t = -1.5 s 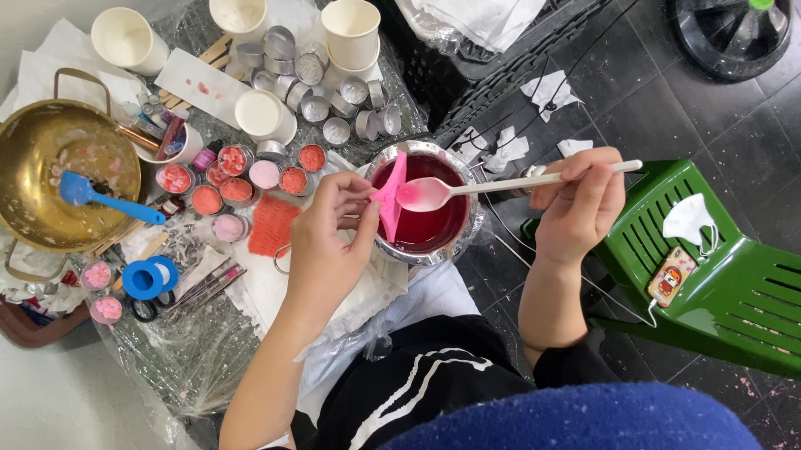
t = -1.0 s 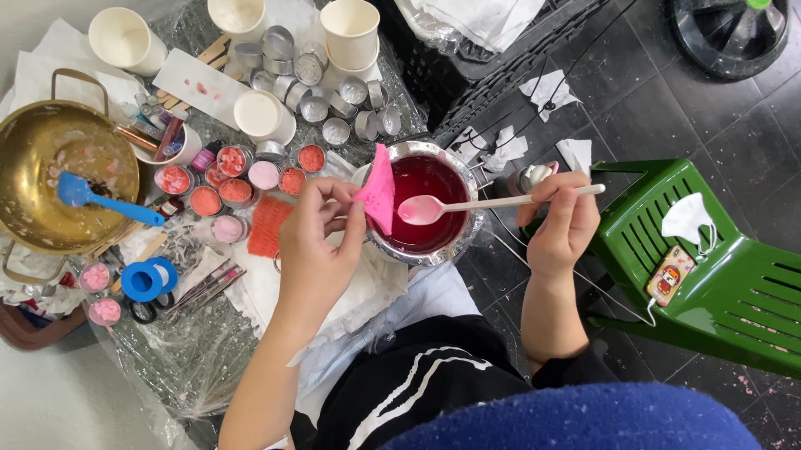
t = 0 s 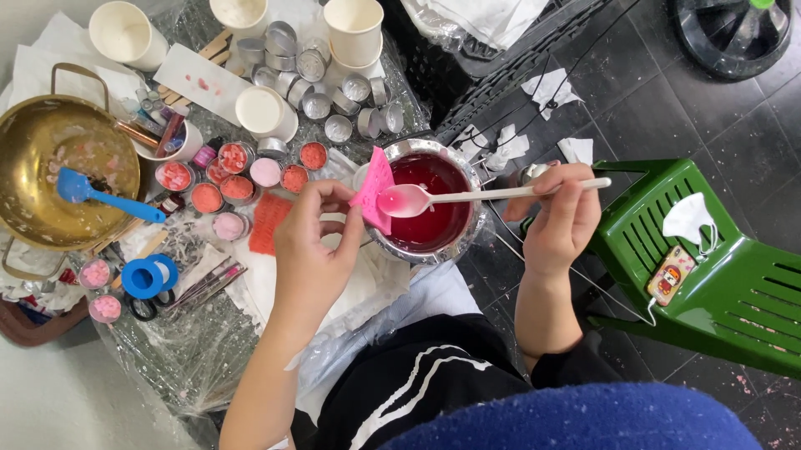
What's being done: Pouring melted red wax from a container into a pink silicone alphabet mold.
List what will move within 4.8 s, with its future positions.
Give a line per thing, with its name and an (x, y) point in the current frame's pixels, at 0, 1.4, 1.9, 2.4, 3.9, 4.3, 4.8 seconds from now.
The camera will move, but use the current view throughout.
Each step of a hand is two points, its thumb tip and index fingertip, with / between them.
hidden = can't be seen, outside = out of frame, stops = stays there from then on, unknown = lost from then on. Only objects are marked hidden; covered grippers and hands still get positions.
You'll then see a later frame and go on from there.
long white plastic spoon: (481, 195) (486, 197) (470, 209) (476, 206) (469, 210) (485, 208) (473, 211)
left hand: (360, 210)/(348, 194) (357, 207)/(344, 199) (356, 205)/(342, 202) (354, 206)/(341, 203) stops
right hand: (578, 185)/(545, 187) (575, 184)/(546, 187) (538, 182)/(514, 193) (560, 196)/(530, 199) (533, 189)/(510, 198) (583, 197)/(550, 198) (538, 190)/(514, 199)

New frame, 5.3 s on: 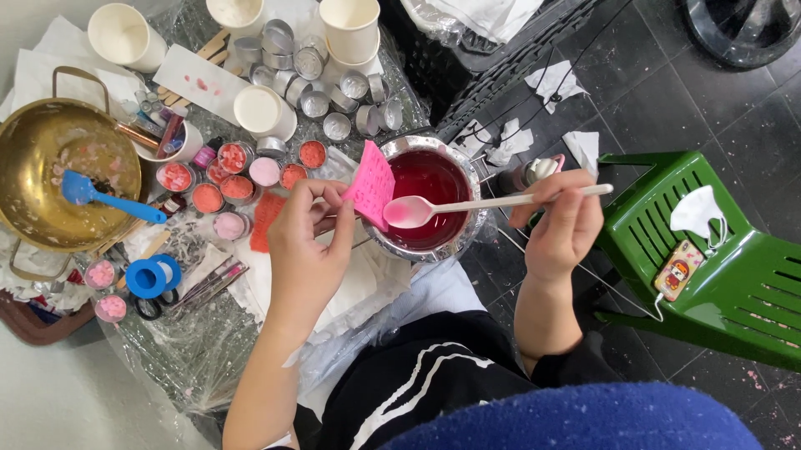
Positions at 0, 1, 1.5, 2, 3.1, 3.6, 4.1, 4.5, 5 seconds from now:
pink silicone alphabet mold: (370, 186) (385, 193) (386, 192) (387, 189) (382, 190) stops
right hand: (577, 193)/(546, 194) (544, 178)/(519, 186) (536, 179)/(514, 186) (534, 182)/(512, 188) (602, 182)/(570, 186) (604, 195)/(566, 194) (604, 199)/(568, 197) (605, 191)/(568, 193) (599, 179)/(566, 186)

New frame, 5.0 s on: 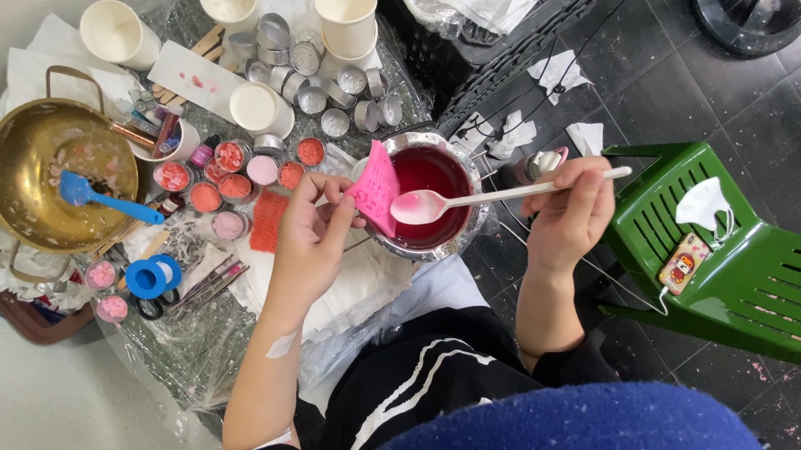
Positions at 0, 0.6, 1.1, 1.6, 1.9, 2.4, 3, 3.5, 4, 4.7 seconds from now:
pink silicone alphabet mold: (376, 189) (374, 190) (379, 190) (383, 189) stops
long white plastic spoon: (494, 196) (474, 196) (502, 193) (506, 200) (492, 196) (511, 193) (510, 194) (513, 203) (518, 203) (523, 201)
left hand: (352, 200)/(339, 202) (342, 199)/(345, 177) (356, 199)/(355, 181) (363, 199)/(356, 181) (361, 198)/(356, 181) (366, 202)/(356, 184) (371, 205)/(359, 187) (374, 207)/(356, 180) stops
right hand: (601, 175)/(568, 182) (533, 175)/(511, 184) (606, 167)/(569, 180) (610, 192)/(573, 195) (561, 180)/(538, 187) (612, 165)/(578, 179) (627, 187)/(583, 188) (629, 205)/(590, 197) (638, 212)/(595, 200) (647, 223)/(605, 205)

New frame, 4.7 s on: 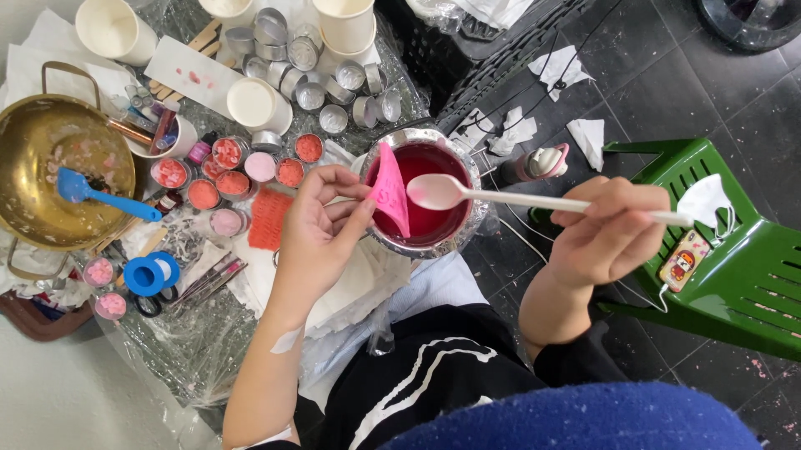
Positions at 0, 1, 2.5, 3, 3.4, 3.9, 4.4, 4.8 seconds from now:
long white plastic spoon: (526, 200) (517, 186) (480, 189) (522, 181) (523, 173) (518, 172) (524, 186) (527, 183)
left hand: (371, 206)/(355, 179) (372, 203)/(356, 181) (369, 205)/(349, 193) (378, 201)/(359, 189) (383, 200)/(354, 192) (385, 199)/(348, 197) stops
right hand: (650, 223)/(608, 204) (626, 158)/(589, 173) (549, 160)/(525, 169) (639, 158)/(597, 169) (643, 154)/(600, 164) (640, 154)/(595, 164) (644, 180)/(597, 181) (650, 178)/(601, 179)

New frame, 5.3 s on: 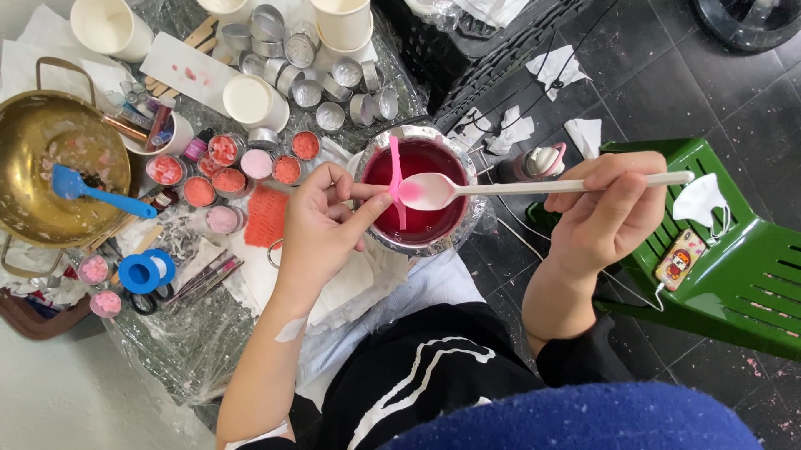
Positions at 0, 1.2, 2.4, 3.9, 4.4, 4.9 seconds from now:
pink silicone alphabet mold: (397, 184) (390, 180) (388, 183) (386, 184) (380, 181) (379, 181)
long white plastic spoon: (526, 188) (481, 178) (514, 189) (514, 191) (493, 183) (498, 189)
left hand: (383, 196)/(342, 201) (366, 192)/(335, 194) (364, 191)/(338, 191) (364, 194)/(338, 195) (353, 191)/(328, 197) (354, 191)/(330, 196)
right hand: (643, 182)/(598, 181) (546, 150)/(523, 162) (631, 185)/(587, 186) (628, 185)/(585, 185) (562, 164)/(538, 172) (588, 156)/(558, 168)

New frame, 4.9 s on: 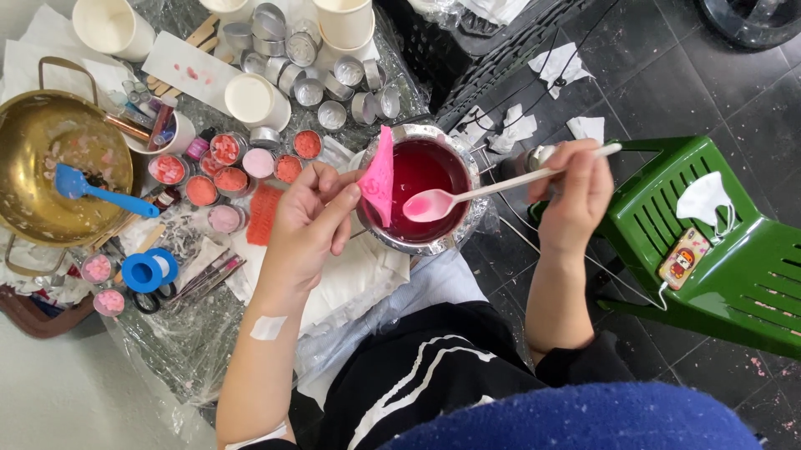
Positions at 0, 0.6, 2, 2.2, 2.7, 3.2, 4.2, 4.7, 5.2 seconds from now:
pink silicone alphabet mold: (378, 179) (394, 185) (382, 183) (382, 183) (388, 183) stops
long white plastic spoon: (498, 186) (531, 177) (468, 185) (475, 191) (531, 167) (524, 167) (473, 178) (498, 179) (521, 176)
left hand: (353, 189)/(329, 194) (375, 196)/(338, 196) (357, 192)/(328, 193) (357, 191)/(329, 193) (367, 193)/(332, 194) (371, 191)/(334, 196) (357, 193)/(330, 197) (358, 193)/(332, 197) (366, 195)/(333, 199)
right hand: (589, 152)/(559, 165) (659, 166)/(610, 169) (527, 156)/(505, 168) (555, 154)/(529, 166) (656, 136)/(610, 151) (648, 139)/(598, 150) (535, 151)/(514, 161) (589, 143)/(560, 157) (642, 158)/(597, 167)

